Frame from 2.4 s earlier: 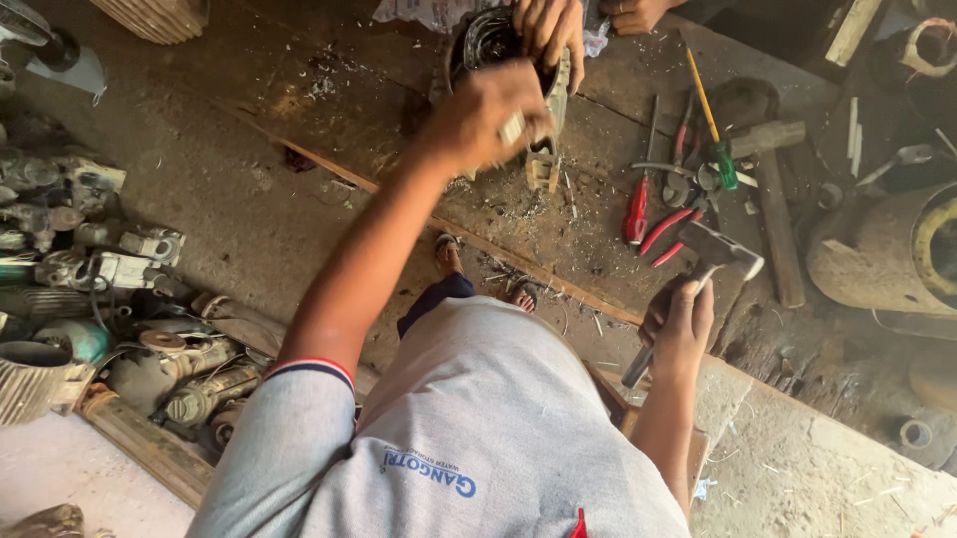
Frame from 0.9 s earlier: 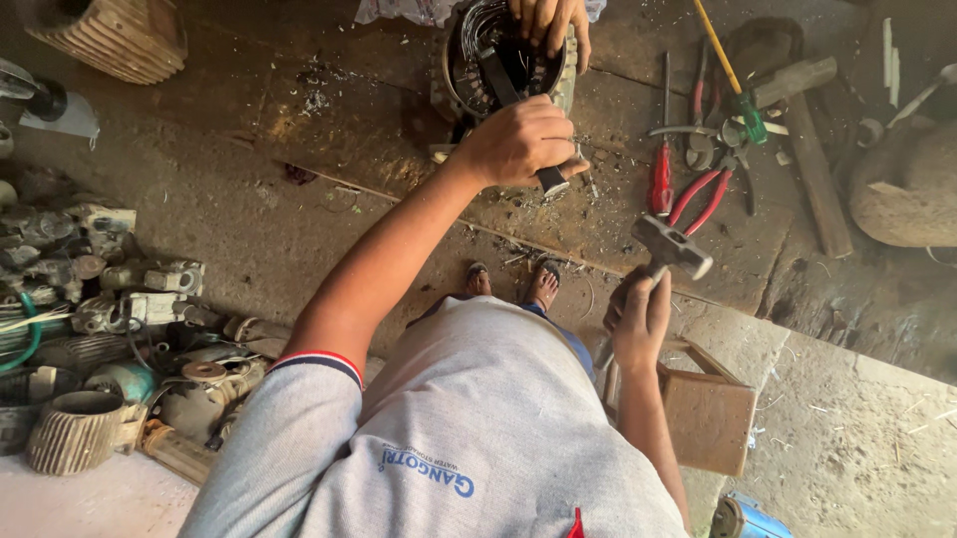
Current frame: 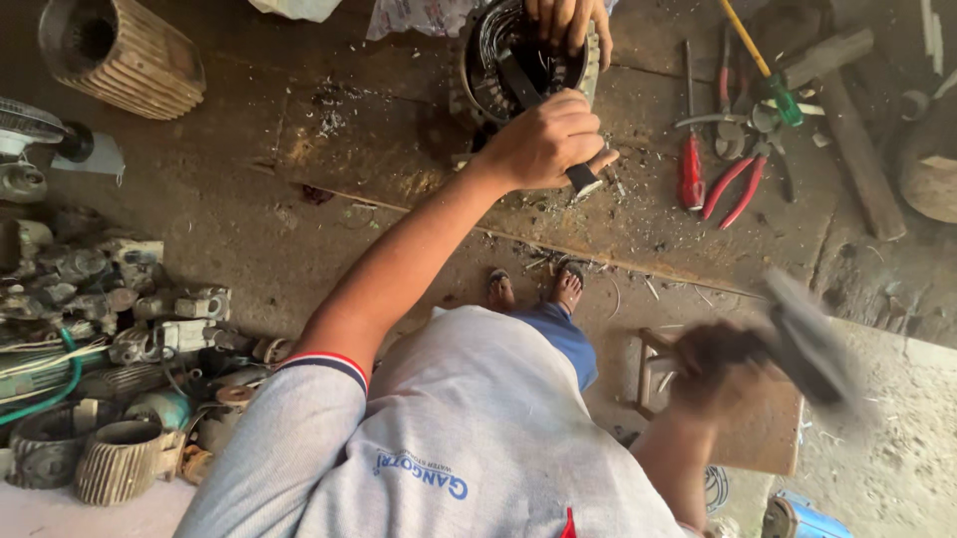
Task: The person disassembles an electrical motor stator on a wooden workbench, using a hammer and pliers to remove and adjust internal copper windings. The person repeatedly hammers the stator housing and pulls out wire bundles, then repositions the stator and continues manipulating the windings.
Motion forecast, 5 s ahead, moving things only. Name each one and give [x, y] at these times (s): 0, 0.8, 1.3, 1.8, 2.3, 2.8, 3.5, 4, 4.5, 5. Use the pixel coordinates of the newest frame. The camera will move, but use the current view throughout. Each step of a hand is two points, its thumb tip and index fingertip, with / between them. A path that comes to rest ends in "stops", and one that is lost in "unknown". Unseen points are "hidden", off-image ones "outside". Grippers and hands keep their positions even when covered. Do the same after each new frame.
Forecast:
small metal-handled hammer: [778, 347] [725, 392] [823, 473] [853, 442] [697, 300] [612, 242] [650, 273] [655, 270] [665, 262] [663, 235]
flat steel chisel: [547, 123] [558, 127] [558, 121] [559, 124] [559, 126] [545, 114] [518, 123] [524, 115] [533, 113] [519, 179]
left hand: [611, 159]/[576, 155] [622, 162]/[587, 160] [620, 158]/[587, 157] [620, 155]/[586, 155] [619, 155]/[589, 152] [615, 143]/[584, 139] [574, 117]/[527, 121] [583, 167]/[551, 159] [602, 159]/[566, 152] [587, 233]/[548, 224]
right hand: [718, 324]/[705, 321] [634, 258]/[634, 248] [704, 301]/[685, 310] [746, 351]/[745, 354] [679, 315]/[668, 318] [604, 254]/[599, 250] [644, 285]/[629, 280] [649, 278]/[635, 283] [658, 275]/[641, 276] [649, 248]/[652, 247]

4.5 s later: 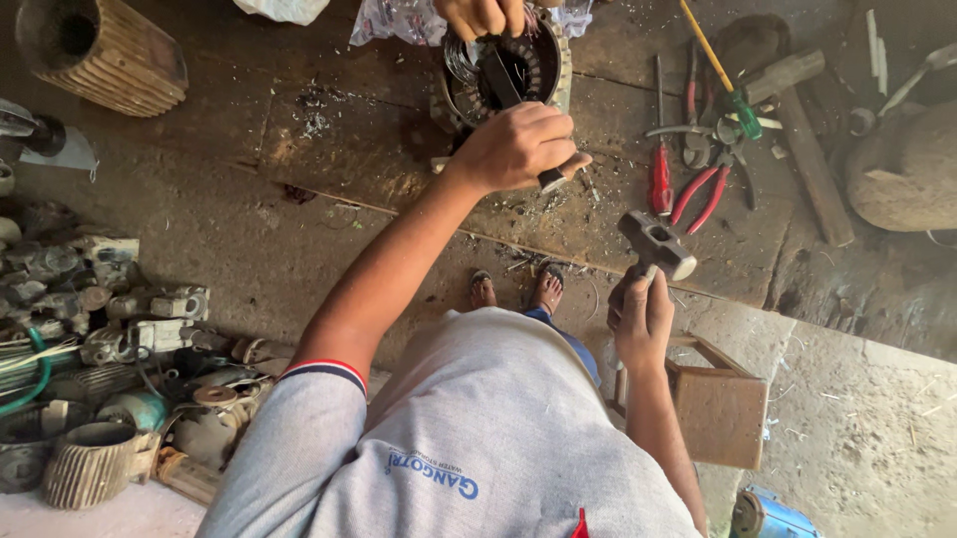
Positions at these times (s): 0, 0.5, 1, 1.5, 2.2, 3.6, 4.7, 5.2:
finned motor stator housing: [501, 84] [501, 84] [501, 84] [501, 84] [501, 84] [418, 95] [440, 78] [450, 57]
small metal-handled hammer: [649, 269] [647, 241] [592, 186] [598, 198] stops
flat steel chisel: [522, 120] [507, 185] [406, 238] [454, 274] [627, 187] [614, 127] stops
left hand: [589, 167]/[554, 159] [574, 240]/[536, 230] [463, 230]/[439, 247] [524, 288]/[505, 279] [465, 283]/[456, 259] [415, 97]/[399, 96] [414, 68]/[406, 38] [442, 10]/outside
right hand: [642, 281]/[625, 282] [634, 254]/[636, 253] [604, 209]/[603, 184] [583, 232]/[566, 239] [644, 208]/[645, 190] [596, 210]/[587, 179] [511, 76]/[529, 41] [496, 76]/[532, 34]

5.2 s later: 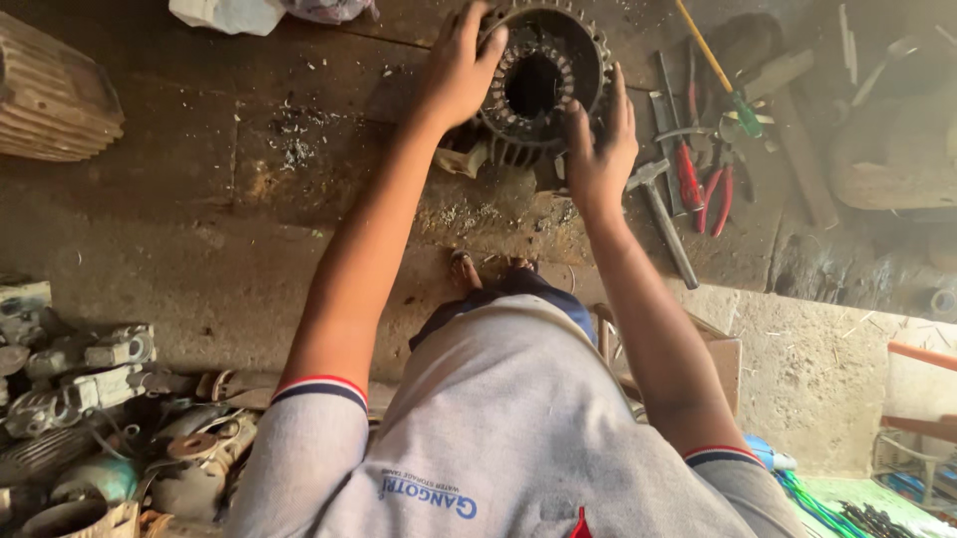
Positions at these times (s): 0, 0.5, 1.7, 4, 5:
finned motor stator housing: [538, 87] [551, 110] [578, 238] [583, 92] [628, 164]
right hand: [578, 106]/[620, 63] [582, 129]/[628, 84] [620, 276]/[605, 224] [523, 192]/[562, 129] [676, 231]/[680, 207]

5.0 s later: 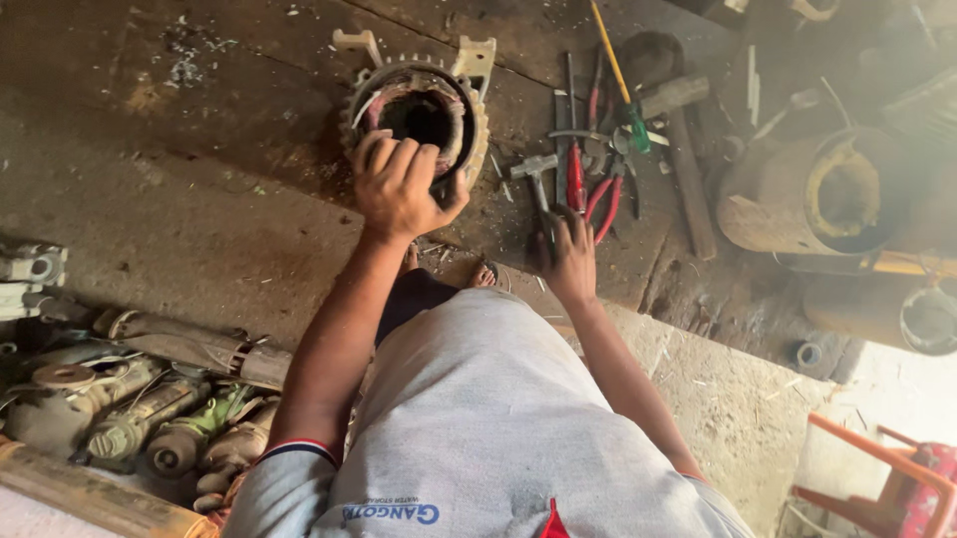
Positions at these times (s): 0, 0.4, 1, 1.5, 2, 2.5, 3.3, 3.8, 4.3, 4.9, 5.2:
finned motor stator housing: [420, 127] [421, 133] [413, 116] [414, 120] [398, 126] [397, 111] [394, 110] [393, 108] [410, 96] [406, 106] [397, 104]
red-handled screwdriver: [576, 158] [576, 158] [576, 158] [576, 198] [514, 248] [472, 168] [491, 196] [495, 207] [499, 209] [446, 151] [382, 104]
left hand: [460, 171]/[431, 157] [424, 168]/[407, 142] [375, 61]/[362, 39] [399, 62]/[383, 52] [387, 47]/[367, 38] [387, 9]/[384, 25] [385, 13]/[381, 51] [386, 21]/[375, 63] [412, 15]/[406, 51] [411, 11]/[406, 46] [411, 9]/[415, 27]
right hand: [545, 233]/[550, 210] [579, 196]/[594, 164] [578, 198]/[594, 166] [593, 211]/[588, 213] [542, 277]/[547, 239] [521, 207]/[486, 173] [511, 236]/[507, 202] [503, 227]/[512, 222] [501, 232]/[510, 227] [466, 190]/[484, 168] [406, 93]/[437, 105]

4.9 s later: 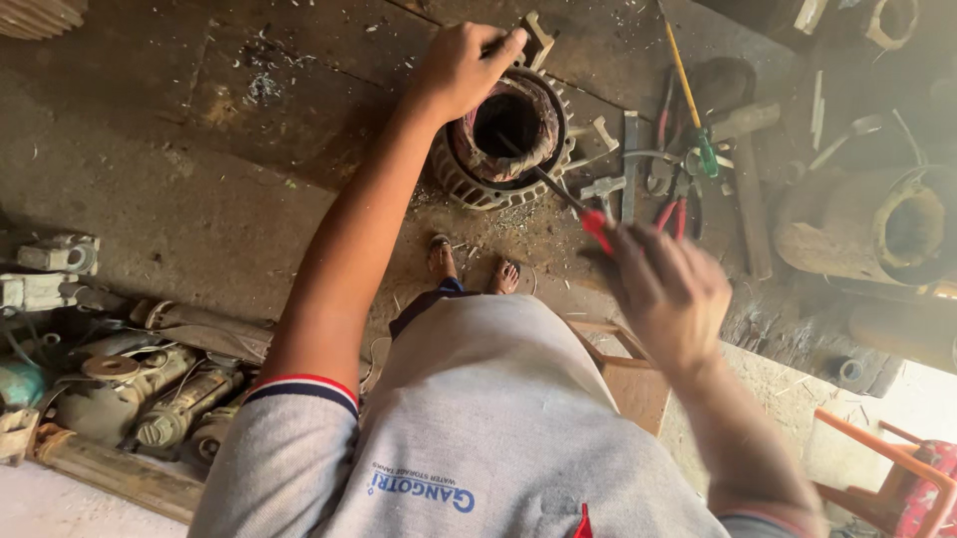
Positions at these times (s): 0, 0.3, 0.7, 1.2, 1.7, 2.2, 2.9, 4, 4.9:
finned motor stator housing: [502, 138] [498, 139] [499, 136] [492, 119] [475, 132] [479, 129] [448, 120] [439, 177] [529, 97]
red-handled screwdriver: [591, 221] [546, 180] [513, 45] [621, 150] [660, 230] [654, 223] [640, 220] [648, 204] [648, 204]
left hand: [517, 39]/[500, 70] [522, 42]/[515, 54] [515, 57]/[518, 64] [520, 78]/[500, 73] [392, 56]/[359, 5] [533, 94]/[486, 70] [375, 20]/[390, 2] [337, 136]/[343, 126] [484, 16]/[462, 1]
right hand: [590, 249]/[612, 228] [555, 161]/[586, 174] [465, 17]/outside [651, 145]/[671, 151] [713, 232]/[687, 238] [709, 227]/[687, 237] [675, 235]/[659, 234] [491, 177]/[477, 166] [613, 34]/[597, 21]

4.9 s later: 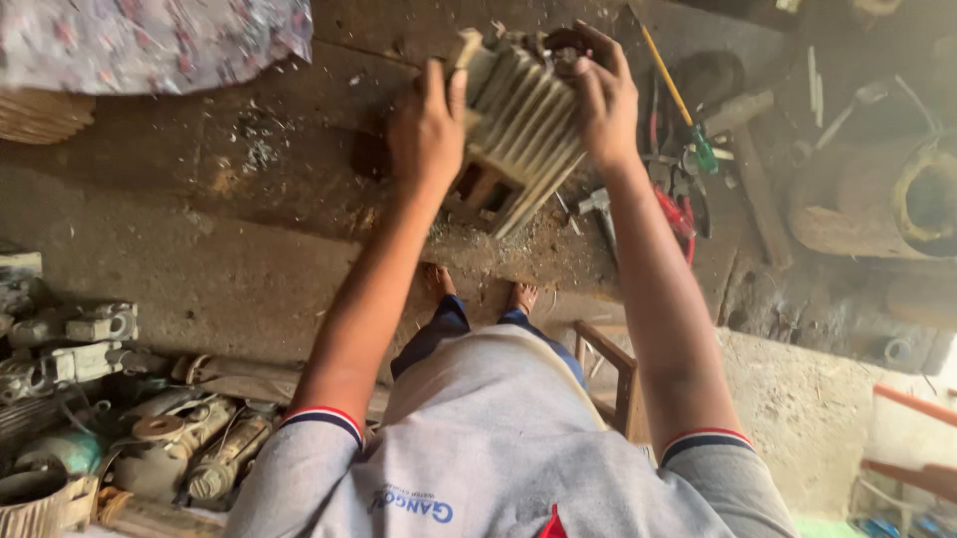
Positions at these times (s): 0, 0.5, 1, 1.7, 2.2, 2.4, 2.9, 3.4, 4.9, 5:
finned motor stator housing: [516, 131] [536, 94] [472, 96] [477, 107] [477, 109] [467, 105] [453, 96] [442, 131] [436, 106] [435, 102]
large wooden-handled hammer: [751, 164] [751, 164] [751, 164] [730, 157] [591, 97] [584, 79] [583, 81] [583, 81] hidden hidden
left hand: [462, 68]/[441, 59] [504, 12]/outside [551, 55]/outside [464, 173]/[468, 109] [460, 181]/[443, 115] [443, 131]/[425, 92] [433, 39]/[414, 7] [402, 100]/[370, 93] [414, 118]/[393, 98] [413, 118]/[393, 100]
right hand: [582, 64]/[568, 54] [619, 52]/[603, 44] [550, 203]/[549, 189] [727, 225]/[748, 222] [601, 157]/[618, 150] [586, 130]/[616, 112] [530, 112]/[541, 97] [515, 115]/[517, 94] [492, 63]/[516, 67] [492, 64]/[518, 66]

